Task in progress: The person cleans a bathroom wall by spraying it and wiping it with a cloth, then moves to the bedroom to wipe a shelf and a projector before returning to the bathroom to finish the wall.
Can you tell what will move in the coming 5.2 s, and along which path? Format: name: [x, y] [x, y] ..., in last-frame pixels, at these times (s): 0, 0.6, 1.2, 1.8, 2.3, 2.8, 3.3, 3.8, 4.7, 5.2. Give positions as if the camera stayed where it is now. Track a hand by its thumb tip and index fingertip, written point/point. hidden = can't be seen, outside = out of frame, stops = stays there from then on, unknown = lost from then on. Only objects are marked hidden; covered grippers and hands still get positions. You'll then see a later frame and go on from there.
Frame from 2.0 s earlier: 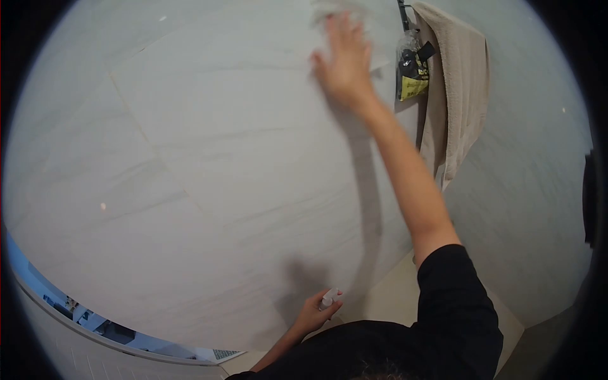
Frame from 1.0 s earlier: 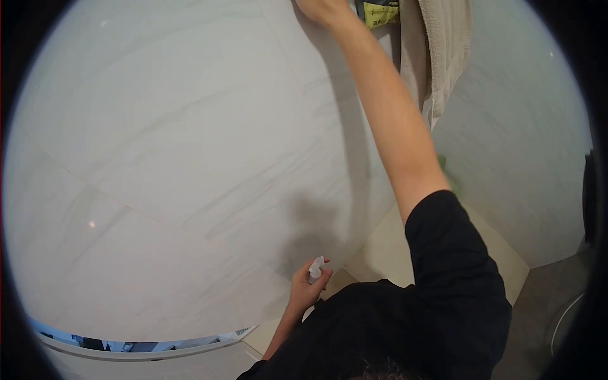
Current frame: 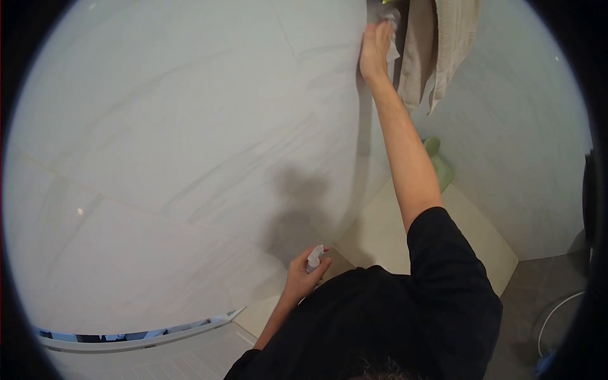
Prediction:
white wiping cloth: [390, 30] [322, 168] [343, 168] [358, 168] [373, 190] [371, 191] [345, 180] [332, 181] [312, 152] [334, 162]
right hand: [367, 29]/[384, 21] [294, 188]/[322, 163] [244, 81]/[264, 18] [342, 176]/[354, 168] [384, 187]/[378, 178] [384, 188]/[378, 180] [328, 189]/[342, 176] [302, 204]/[321, 181] [299, 181]/[305, 150] [309, 186]/[326, 157]

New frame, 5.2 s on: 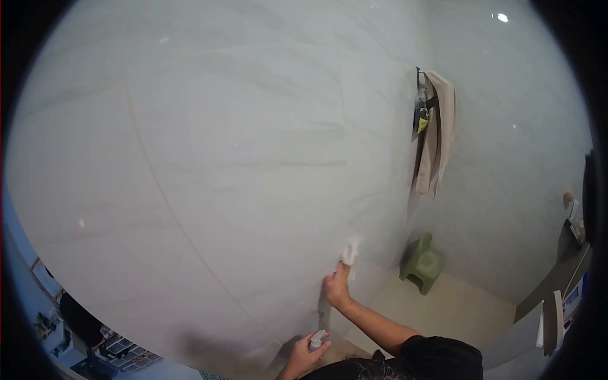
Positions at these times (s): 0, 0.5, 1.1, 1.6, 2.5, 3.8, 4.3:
white wiping cloth: [350, 252] [379, 54] [48, 127] [335, 27] [416, 59] [94, 42] hidden
small clear spray bottle: [316, 341] [306, 341] [320, 337] [325, 323] [383, 286] outside outside
left hand: [329, 343]/[327, 336] [319, 343]/[317, 335] [332, 340]/[329, 332] [339, 324]/[335, 318] [395, 285]/[388, 282] outside outside
right hand: [326, 271]/[342, 248] [361, 67]/[370, 49] [81, 246]/[51, 144] [308, 59]/[323, 20] [407, 58]/[408, 53] [63, 144]/[96, 43] unknown

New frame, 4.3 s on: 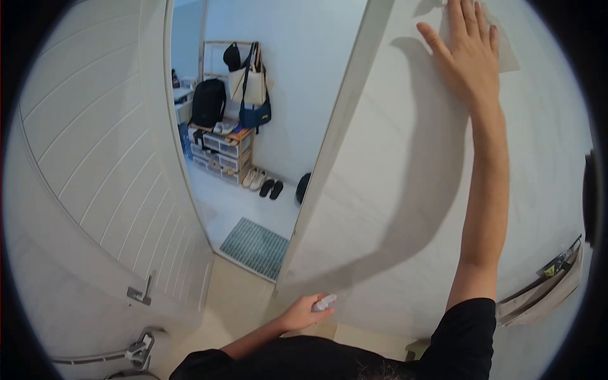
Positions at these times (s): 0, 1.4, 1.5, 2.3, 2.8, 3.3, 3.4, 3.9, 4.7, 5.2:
white wiping cloth: [480, 28] [343, 233] [357, 220] [386, 206] [384, 221] [410, 203] [417, 199] [347, 254] [327, 249] [430, 256]
small clear spray bottle: [323, 304] [304, 314] [304, 313] [304, 307] [306, 306] [310, 307] [308, 309] [308, 309] [299, 314] [301, 318]
left hand: [334, 310]/[334, 300] [315, 320]/[315, 310] [315, 318]/[314, 308] [315, 312]/[316, 303] [316, 312]/[317, 303] [321, 315]/[320, 307] [319, 315]/[319, 307] [319, 315]/[320, 306] [310, 320]/[310, 311] [313, 325]/[313, 317]
right hand: [420, 26]/outside [332, 251]/[331, 228] [343, 238]/[344, 213] [355, 224]/[375, 203] [362, 239]/[373, 216] [410, 162]/[452, 140] [388, 190]/[417, 170] [337, 268]/[339, 249] [316, 262]/[319, 245] [402, 257]/[426, 252]

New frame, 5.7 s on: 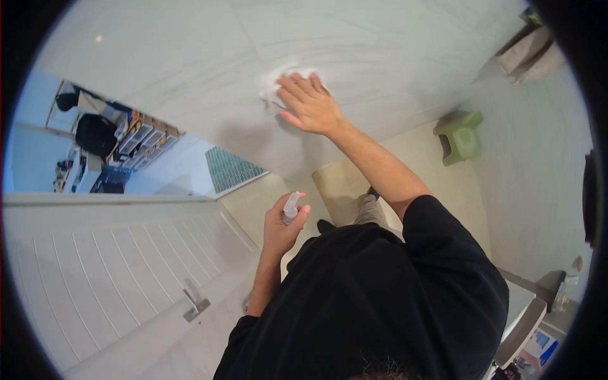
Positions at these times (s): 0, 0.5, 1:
white wiping cloth: [293, 85] outside [472, 44]
small clear spray bottle: [291, 208] [328, 164] [418, 101]
left hand: [307, 209]/[303, 196] [347, 167]/[343, 157] [430, 109]/[425, 103]
right hand: [286, 113]/[283, 86] [416, 2]/outside [463, 40]/[465, 43]

